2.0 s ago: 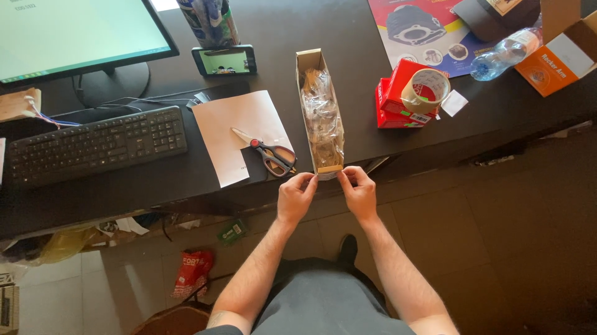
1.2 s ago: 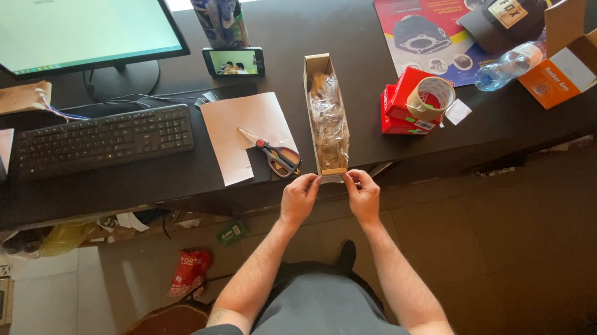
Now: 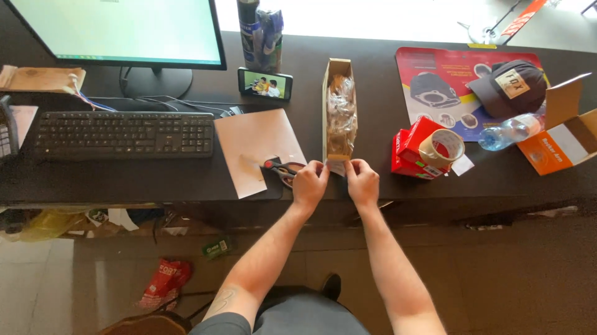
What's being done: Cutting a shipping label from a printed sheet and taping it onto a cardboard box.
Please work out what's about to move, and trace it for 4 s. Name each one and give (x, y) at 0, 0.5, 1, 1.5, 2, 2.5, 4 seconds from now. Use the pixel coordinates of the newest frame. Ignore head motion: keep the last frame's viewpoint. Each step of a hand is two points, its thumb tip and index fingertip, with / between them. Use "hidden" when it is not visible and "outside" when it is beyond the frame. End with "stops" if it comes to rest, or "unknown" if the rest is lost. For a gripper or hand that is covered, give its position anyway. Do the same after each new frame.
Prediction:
small white printed label: (337, 168) (335, 181) stops
roll of clear packing tape: (442, 149) (442, 149) (442, 149) (442, 149) (442, 149) (459, 129) (487, 143)
red and black scissors: (277, 167) (268, 163) (266, 161) (247, 170) stops
white paper sheet with cut-out corner: (257, 147) (260, 134) (265, 128) (246, 135) stops
left hand: (327, 165)/(323, 169) (317, 172)/(313, 175) (315, 177)/(304, 165) (306, 177)/(287, 163) (338, 200)/(334, 184) (335, 202)/(331, 181) (349, 202)/(336, 182)
right hand: (346, 161)/(349, 164) (343, 177)/(347, 177) (347, 182)/(352, 183) (348, 179)/(354, 182) (389, 171)/(399, 162) (418, 159)/(450, 144) (487, 143)/(497, 138)

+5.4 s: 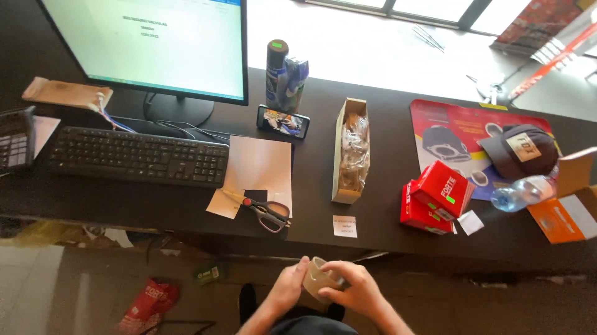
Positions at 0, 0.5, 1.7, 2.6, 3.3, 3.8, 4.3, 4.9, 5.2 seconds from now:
roll of clear packing tape: (321, 278) (342, 278) (348, 282) (360, 282) (363, 289) (364, 290) (355, 286) (357, 283) (357, 272)
left hand: (306, 259)/(309, 281) (339, 267)/(333, 255) (343, 270)/(343, 268) (352, 272)/(355, 262) (353, 279)/(353, 278) (354, 279)/(354, 278) (350, 274)/(344, 276) (342, 277)/(339, 279) (339, 278)/(337, 278)
right hand: (320, 292)/(323, 269) (341, 261)/(341, 266) (342, 265)/(355, 274) (354, 261)/(369, 275) (349, 265)/(366, 278) (352, 264)/(366, 277) (346, 268)/(363, 279) (354, 271)/(356, 275) (354, 260)/(364, 269)

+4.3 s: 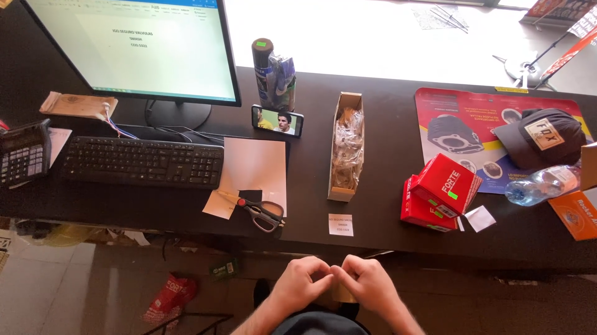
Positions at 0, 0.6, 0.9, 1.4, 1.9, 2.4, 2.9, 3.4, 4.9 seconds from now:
roll of clear packing tape: (343, 288) (345, 285) (348, 273) (346, 281) (347, 287) (347, 292) (351, 285) (354, 285) (366, 274)
left hand: (334, 277)/(329, 278) (327, 279)/(323, 281) (323, 280)/(320, 281) (333, 269)/(335, 265) (333, 275)/(331, 274) (326, 287)/(324, 289) (331, 276)/(334, 267) (333, 279)/(334, 274) (315, 267)/(317, 264)
right hand: (333, 270)/(350, 281) (340, 274)/(343, 277) (343, 261)/(353, 270) (339, 267)/(350, 275) (339, 275)/(351, 283) (341, 272)/(356, 283) (347, 269)/(362, 279) (352, 262)/(363, 276) (371, 259)/(378, 273)

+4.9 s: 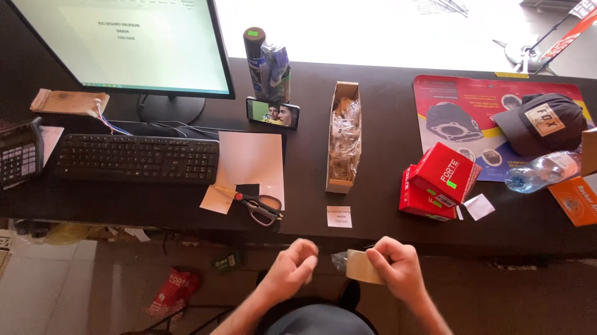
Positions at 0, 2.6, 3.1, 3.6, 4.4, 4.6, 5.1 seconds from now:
roll of clear packing tape: (365, 266) (465, 189) (463, 176) stops
right hand: (369, 251)/(377, 264) (468, 192)/(493, 195) (445, 175)/(472, 162) outside (373, 214)/(378, 218) stops

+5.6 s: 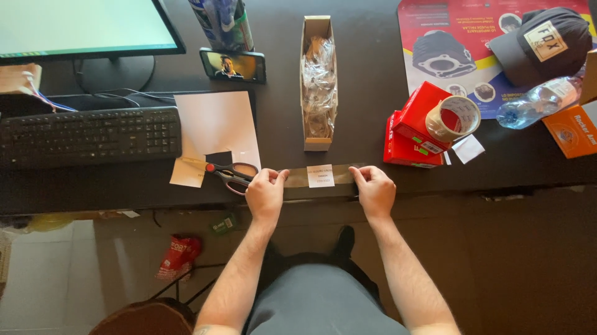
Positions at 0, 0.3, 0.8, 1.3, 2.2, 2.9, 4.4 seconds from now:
small white printed label: (320, 176) (322, 173) (316, 152) (317, 149) (317, 149) (316, 145) hidden
strip of clear tape: (320, 176) (323, 174) (316, 152) (317, 149) (317, 149) (316, 145) hidden
narrow open cardboard box of bagged parts: (319, 83) (319, 83) (319, 83) (319, 83) (319, 83) (319, 83) (317, 70)
left hand: (287, 172)/(278, 179) (286, 175)/(277, 175) (275, 148)/(270, 150) (275, 146)/(272, 149) (279, 136)/(275, 139) (297, 118)/(293, 119) (306, 111)/(302, 99)
right hand: (350, 170)/(358, 175) (359, 171)/(361, 169) (354, 155)/(356, 151) (354, 150)/(355, 147) (351, 139)/(352, 137) (338, 123)/(339, 121) (323, 119)/(331, 102)

